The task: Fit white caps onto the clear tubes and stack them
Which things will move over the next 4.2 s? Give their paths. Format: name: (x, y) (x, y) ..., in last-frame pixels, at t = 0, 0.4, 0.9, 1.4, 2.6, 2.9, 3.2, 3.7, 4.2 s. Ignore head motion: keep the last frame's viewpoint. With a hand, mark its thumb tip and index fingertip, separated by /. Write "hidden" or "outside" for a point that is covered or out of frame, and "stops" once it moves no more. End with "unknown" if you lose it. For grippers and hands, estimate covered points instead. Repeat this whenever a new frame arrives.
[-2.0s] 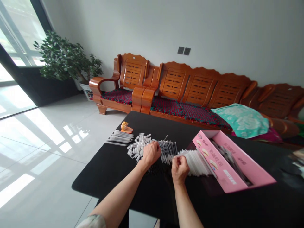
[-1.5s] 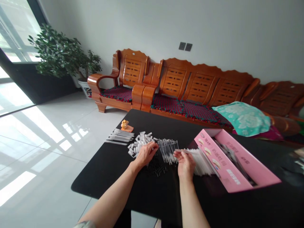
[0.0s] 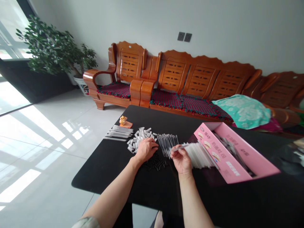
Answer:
right hand: (178, 150)/(177, 148) (176, 149)/(176, 147) (173, 148)/(173, 146) (171, 148)/(171, 146) stops

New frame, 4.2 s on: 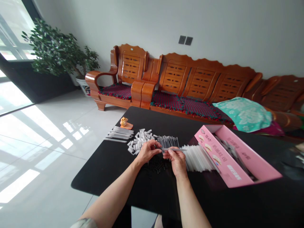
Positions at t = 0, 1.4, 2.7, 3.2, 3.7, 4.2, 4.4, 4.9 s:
clear pen tube: (174, 149) (174, 148) (160, 152) (159, 151) (158, 149) (114, 134) (114, 136) (118, 137)
small black pen tip: (161, 149) (174, 162) hidden hidden hidden hidden hidden hidden
white pen cap: hidden (137, 135) (153, 143) (154, 143) (153, 142) hidden hidden hidden
left hand: (162, 150)/(161, 147) (137, 135)/(136, 135) (153, 140)/(154, 140) (154, 140)/(155, 141) (155, 140)/(157, 140) (111, 127)/(111, 127) (106, 131)/(106, 131) (107, 133)/(105, 132)
right hand: (170, 149)/(170, 149) (175, 151)/(172, 150) (162, 155)/(159, 153) (161, 154)/(158, 158) (162, 154)/(158, 157) (163, 154)/(162, 153) stops

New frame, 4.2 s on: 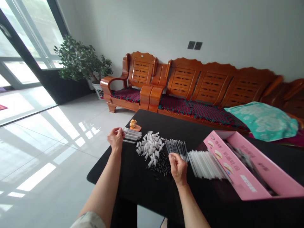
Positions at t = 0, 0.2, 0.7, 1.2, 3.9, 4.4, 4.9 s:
left hand: (122, 128)/(122, 128) (117, 131)/(117, 131) (118, 133)/(116, 133) (139, 135)/(140, 131) (146, 143)/(150, 140) stops

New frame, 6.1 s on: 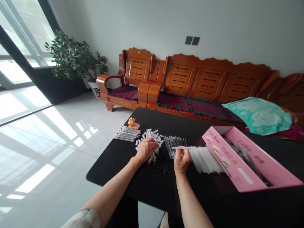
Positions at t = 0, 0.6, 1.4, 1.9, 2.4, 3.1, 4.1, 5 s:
small black pen tip: hidden hidden hidden hidden hidden hidden (164, 152) (163, 145)
left hand: (157, 145)/(158, 145) (166, 149)/(165, 148) (167, 147)/(166, 145) (163, 145)/(163, 146) (162, 146)/(162, 148) (165, 148)/(166, 147) (165, 150)/(164, 151) (164, 146)/(163, 145)
right hand: (179, 148)/(178, 148) (181, 147)/(180, 148) (181, 147)/(180, 149) (181, 146)/(180, 147) (185, 146)/(184, 146) (174, 147)/(173, 146) (179, 147)/(178, 145) (176, 147)/(175, 145)

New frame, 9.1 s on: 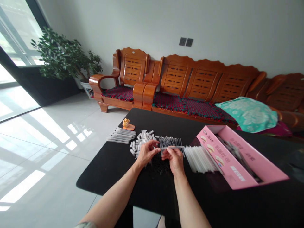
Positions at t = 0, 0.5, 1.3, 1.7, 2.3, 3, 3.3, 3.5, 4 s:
clear pen tube: (172, 148) (172, 147) (174, 147) (174, 146) (174, 147) (175, 148) (170, 146) (167, 145) (159, 151)
small black pen tip: (160, 149) (160, 150) (163, 151) (163, 151) (162, 151) (163, 152) (167, 160) hidden hidden
white pen cap: hidden hidden hidden (153, 149) (152, 143) (153, 144) (148, 139) stops
left hand: (160, 149)/(159, 147) (160, 148)/(158, 151) (154, 148)/(154, 147) (155, 153)/(155, 151) (154, 144)/(154, 144) (155, 146)/(154, 145) (150, 141)/(150, 138) (147, 139)/(147, 137) (147, 138)/(149, 136)
right hand: (168, 148)/(168, 149) (168, 148)/(168, 149) (170, 148)/(170, 148) (171, 148)/(170, 148) (169, 149)/(169, 148) (170, 150)/(170, 149) (168, 150)/(166, 149) (167, 149)/(163, 148) (160, 154)/(157, 152)

